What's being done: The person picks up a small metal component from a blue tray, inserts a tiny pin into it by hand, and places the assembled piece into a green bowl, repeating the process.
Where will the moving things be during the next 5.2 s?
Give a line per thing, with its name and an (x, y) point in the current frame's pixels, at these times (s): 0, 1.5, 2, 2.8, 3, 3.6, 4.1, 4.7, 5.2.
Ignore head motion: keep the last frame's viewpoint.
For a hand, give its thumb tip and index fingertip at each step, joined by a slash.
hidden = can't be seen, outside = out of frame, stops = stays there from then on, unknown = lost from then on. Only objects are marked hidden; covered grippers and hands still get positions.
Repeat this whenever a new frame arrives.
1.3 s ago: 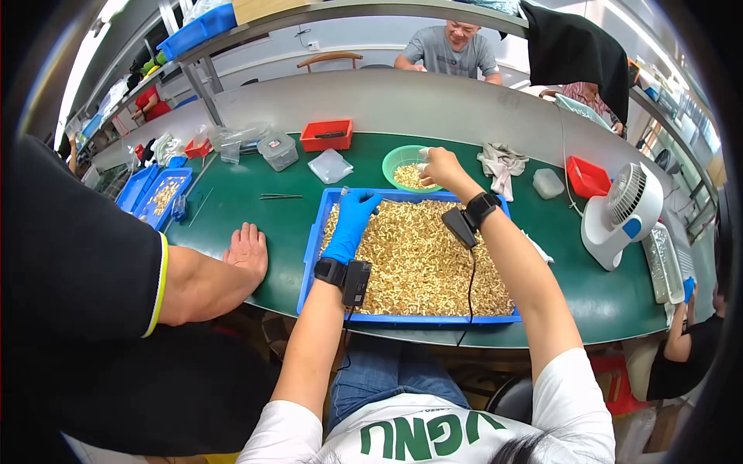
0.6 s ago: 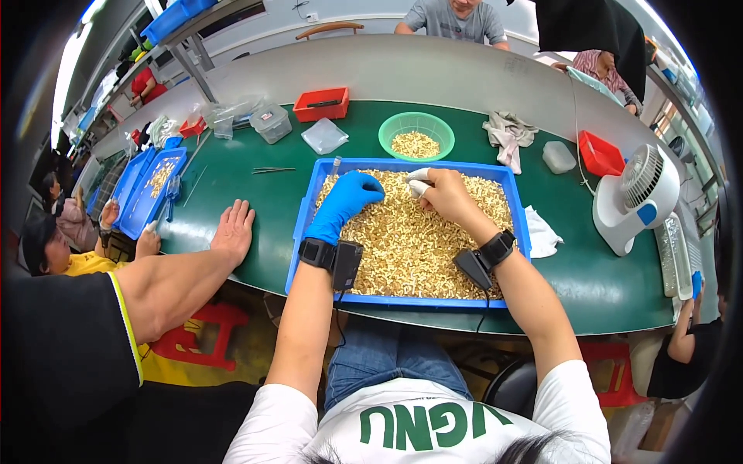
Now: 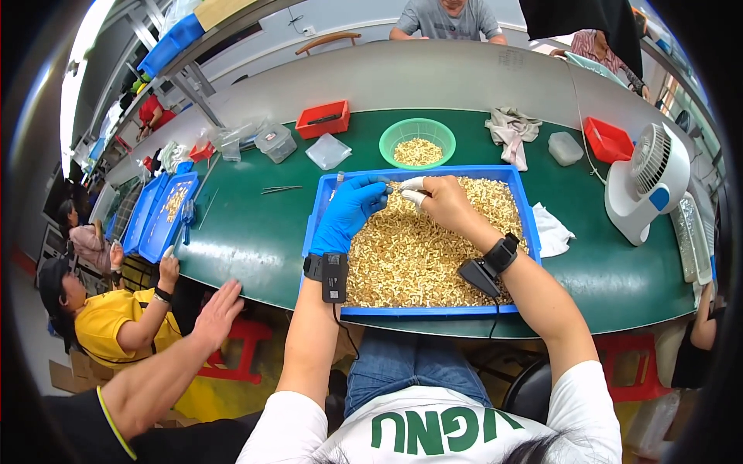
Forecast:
left hand: (381, 185)/(387, 181) (376, 180)/(380, 179) (380, 182)/(384, 178) (382, 181)/(385, 173) (373, 176)/(378, 169) (383, 178)/(381, 165) (386, 179)/(383, 164) (385, 172)/(388, 167) (389, 180)/(396, 179)
right hand: (407, 193)/(406, 188) (407, 193)/(405, 190) (409, 194)/(407, 191) (405, 194)/(402, 187) (404, 193)/(401, 188) (407, 190)/(403, 188) (407, 190)/(406, 194) (407, 189)/(405, 188) (408, 181)/(403, 167)

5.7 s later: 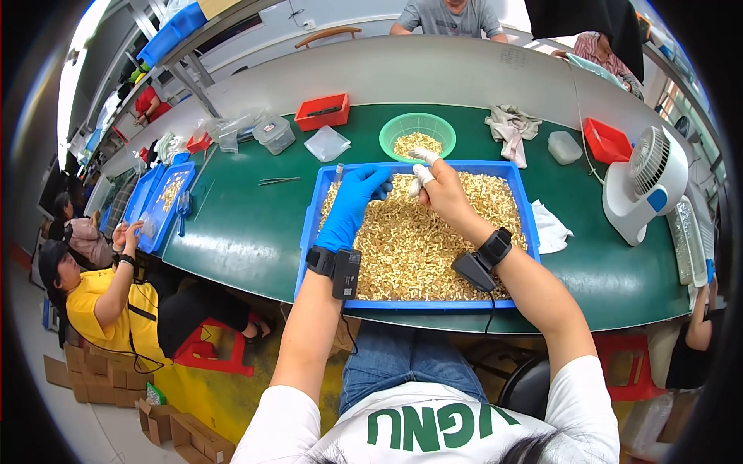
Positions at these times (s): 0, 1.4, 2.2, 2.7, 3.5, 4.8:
left hand: (386, 172)/(391, 176) (383, 173)/(384, 177) (380, 176)/(385, 173) (385, 179)/(389, 174) (389, 188)/(393, 178) (386, 180)/(392, 171)
right hand: (417, 169)/(411, 154) (403, 168)/(402, 166) (408, 185)/(407, 179) (410, 182)/(406, 177) (397, 193)/(396, 197) (409, 180)/(406, 174)

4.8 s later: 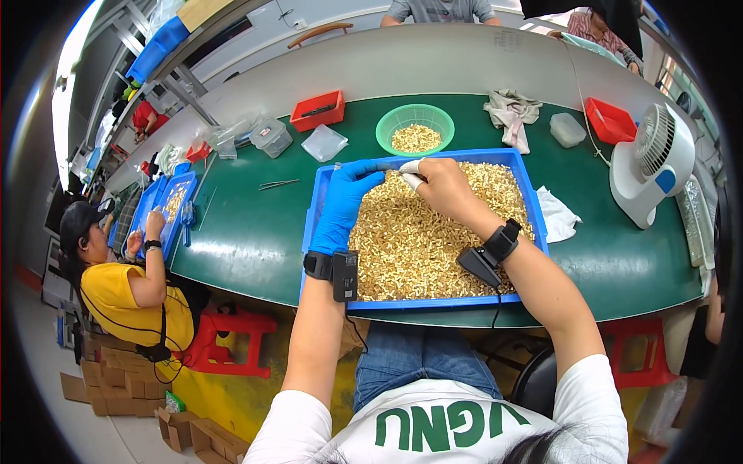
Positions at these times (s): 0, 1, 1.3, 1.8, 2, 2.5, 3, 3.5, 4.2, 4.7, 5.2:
left hand: (385, 176)/(390, 166) (387, 182)/(383, 151) (383, 187)/(382, 154) (371, 165)/(376, 154) (371, 164)/(375, 159) (393, 169)/(394, 167) (383, 168)/(384, 161) (391, 173)/(394, 166) (382, 169)/(385, 162) (393, 175)/(390, 155) (387, 188)/(388, 181)

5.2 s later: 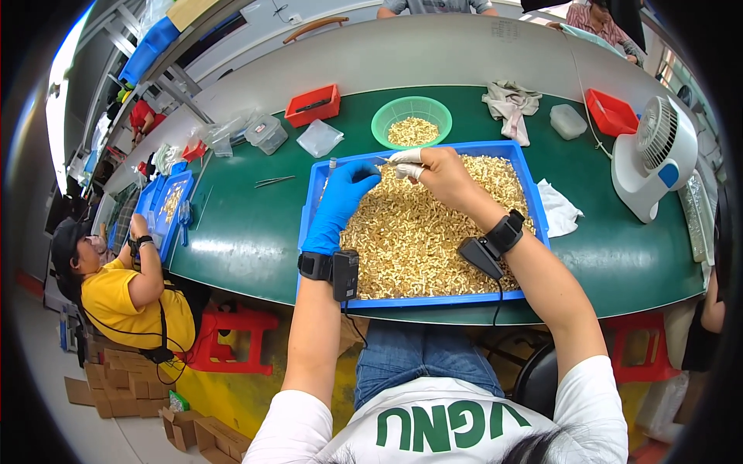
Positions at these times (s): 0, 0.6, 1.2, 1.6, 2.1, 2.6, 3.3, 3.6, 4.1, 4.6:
left hand: (384, 183)/(385, 176) (375, 163)/(379, 156) (391, 174)/(387, 157) (379, 182)/(378, 180) (367, 165)/(369, 159) (383, 164)/(384, 154) (363, 165)/(367, 158) (368, 168)/(372, 160) (381, 169)/(378, 154) (370, 164)/(373, 165)
right hand: (403, 166)/(395, 159) (402, 166)/(401, 160) (412, 163)/(413, 156) (406, 168)/(404, 160) (406, 169)/(402, 163) (402, 173)/(401, 169) (405, 172)/(405, 165) (404, 174)/(404, 166) (401, 175)/(400, 169) (391, 175)/(390, 172)

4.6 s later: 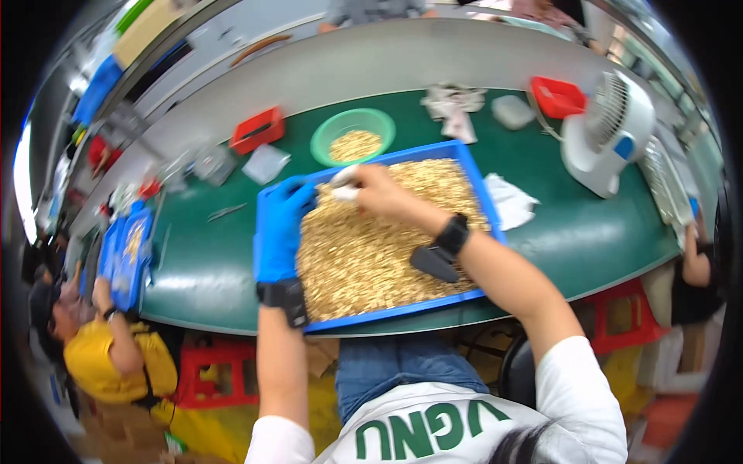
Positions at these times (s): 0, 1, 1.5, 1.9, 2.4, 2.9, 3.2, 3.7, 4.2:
left hand: (312, 185)/(315, 186) (327, 194)/(323, 185) (316, 190)/(319, 188) (314, 188)/(316, 180) (334, 190)/(335, 174) (317, 195)/(320, 193) (310, 185)/(316, 181) (318, 183)/(321, 177) (333, 190)/(335, 185)
right hand: (333, 194)/(333, 191) (348, 190)/(345, 190) (354, 183)/(345, 174) (350, 186)/(344, 179) (344, 194)/(345, 196) (346, 189)/(342, 185) (345, 189)/(339, 186) (345, 186)/(341, 185) (348, 187)/(342, 178)

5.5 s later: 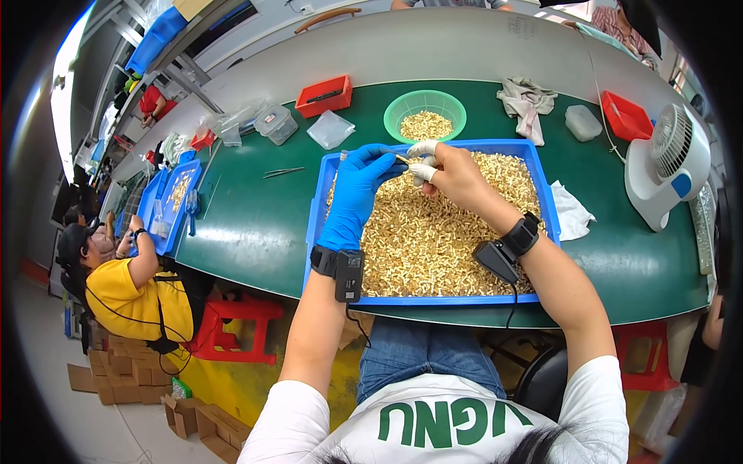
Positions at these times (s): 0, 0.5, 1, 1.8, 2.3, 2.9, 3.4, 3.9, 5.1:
left hand: (394, 157)/(395, 146) (353, 152)/(357, 151) (384, 155)/(387, 156) (387, 166)/(391, 163) (393, 171)/(395, 165) (394, 165)/(396, 158) (391, 164)/(393, 155) (400, 171)/(404, 167) (407, 176)/(411, 168)
right hand: (414, 167)/(411, 159) (425, 170)/(428, 176) (411, 159)/(408, 158) (418, 167)/(412, 162) (421, 167)/(417, 159) (420, 168)/(418, 161) (418, 164)/(417, 158) (412, 174)/(408, 176) (439, 171)/(448, 178)

